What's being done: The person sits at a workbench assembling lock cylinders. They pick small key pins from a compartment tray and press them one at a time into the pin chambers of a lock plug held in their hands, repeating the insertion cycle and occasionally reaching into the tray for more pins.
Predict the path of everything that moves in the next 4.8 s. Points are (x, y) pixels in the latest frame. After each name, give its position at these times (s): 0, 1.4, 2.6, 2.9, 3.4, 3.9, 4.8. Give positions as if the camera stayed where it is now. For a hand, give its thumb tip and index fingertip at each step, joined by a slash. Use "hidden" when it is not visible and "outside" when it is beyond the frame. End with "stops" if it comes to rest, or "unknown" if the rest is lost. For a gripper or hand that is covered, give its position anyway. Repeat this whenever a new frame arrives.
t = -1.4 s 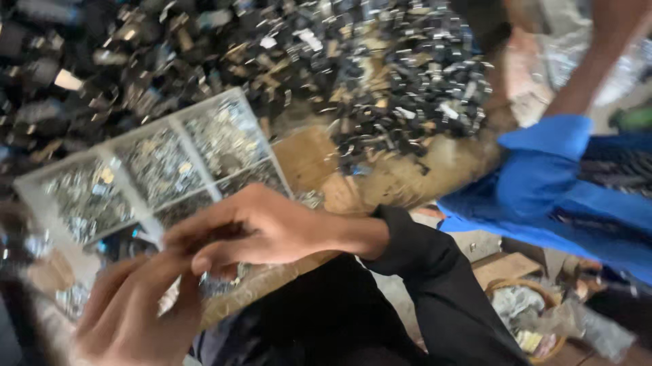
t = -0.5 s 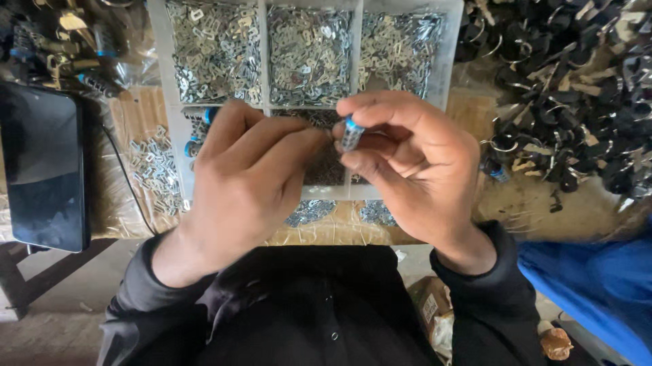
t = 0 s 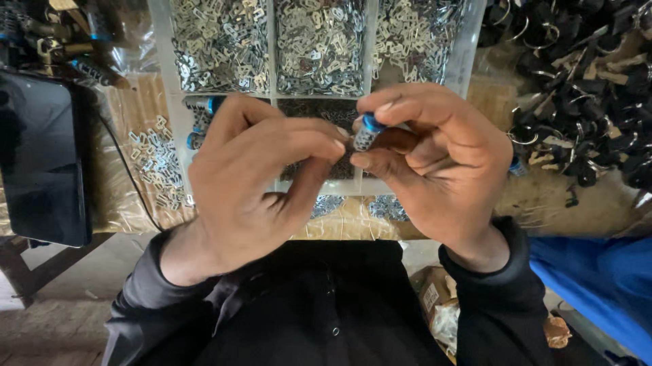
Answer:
lock plug with blue cap: (366, 133) (366, 145) (375, 128) (372, 139) (371, 146) (385, 129) (385, 126)
left hand: (332, 147)/(333, 141) (357, 156)/(343, 146) (341, 145)/(335, 138) (357, 150)/(345, 139) (354, 165)/(339, 147) (358, 142)/(337, 123) (333, 142)/(339, 136)
right hand: (362, 152)/(381, 115) (354, 159)/(373, 137) (374, 146)/(395, 102) (368, 151)/(386, 116) (365, 161)/(381, 128) (367, 148)/(392, 107) (378, 146)/(405, 102)

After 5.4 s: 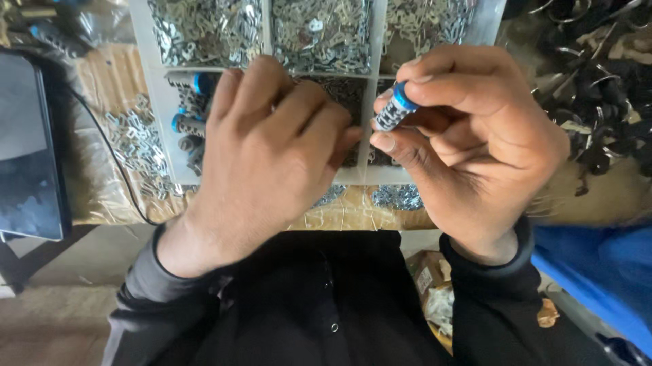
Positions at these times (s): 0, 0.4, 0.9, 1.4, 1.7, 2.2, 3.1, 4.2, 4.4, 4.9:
lock plug with blue cap: (394, 108) (386, 115) (382, 135) (400, 98) (383, 121) (400, 106) (391, 110) (371, 158) (392, 196) (434, 267)
left hand: (354, 131)/(338, 117) (350, 135)/(341, 124) (368, 147)/(359, 131) (362, 119)/(342, 113) (355, 150)/(343, 134) (353, 135)/(334, 112) (341, 138)/(337, 121) (341, 175)/(327, 150) (326, 198)/(317, 148) (269, 232)/(277, 199)
right hand: (384, 131)/(413, 85) (384, 133)/(411, 93) (369, 146)/(397, 129) (385, 125)/(422, 67) (380, 135)/(403, 94) (388, 128)/(416, 86) (384, 131)/(407, 86) (355, 177)/(379, 153) (334, 210)/(349, 186) (409, 281)/(443, 259)

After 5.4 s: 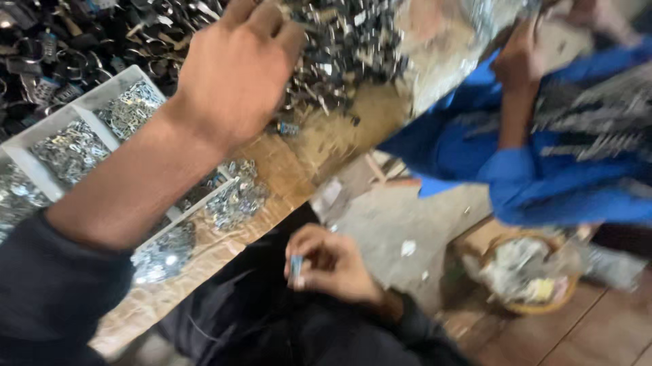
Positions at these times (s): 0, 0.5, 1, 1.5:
lock plug with blue cap: (295, 268) (265, 283) (363, 217) (324, 176)
ring of black-headed keys with a lock plug: hidden hidden (255, 294) (287, 187)
left hand: (279, 76)/(284, 52) (234, 105)/(239, 95) (240, 289)/(229, 280) (231, 262)/(228, 250)
right hand: (292, 285)/(292, 262) (270, 295)/(267, 271) (351, 236)/(365, 202) (321, 199)/(333, 166)

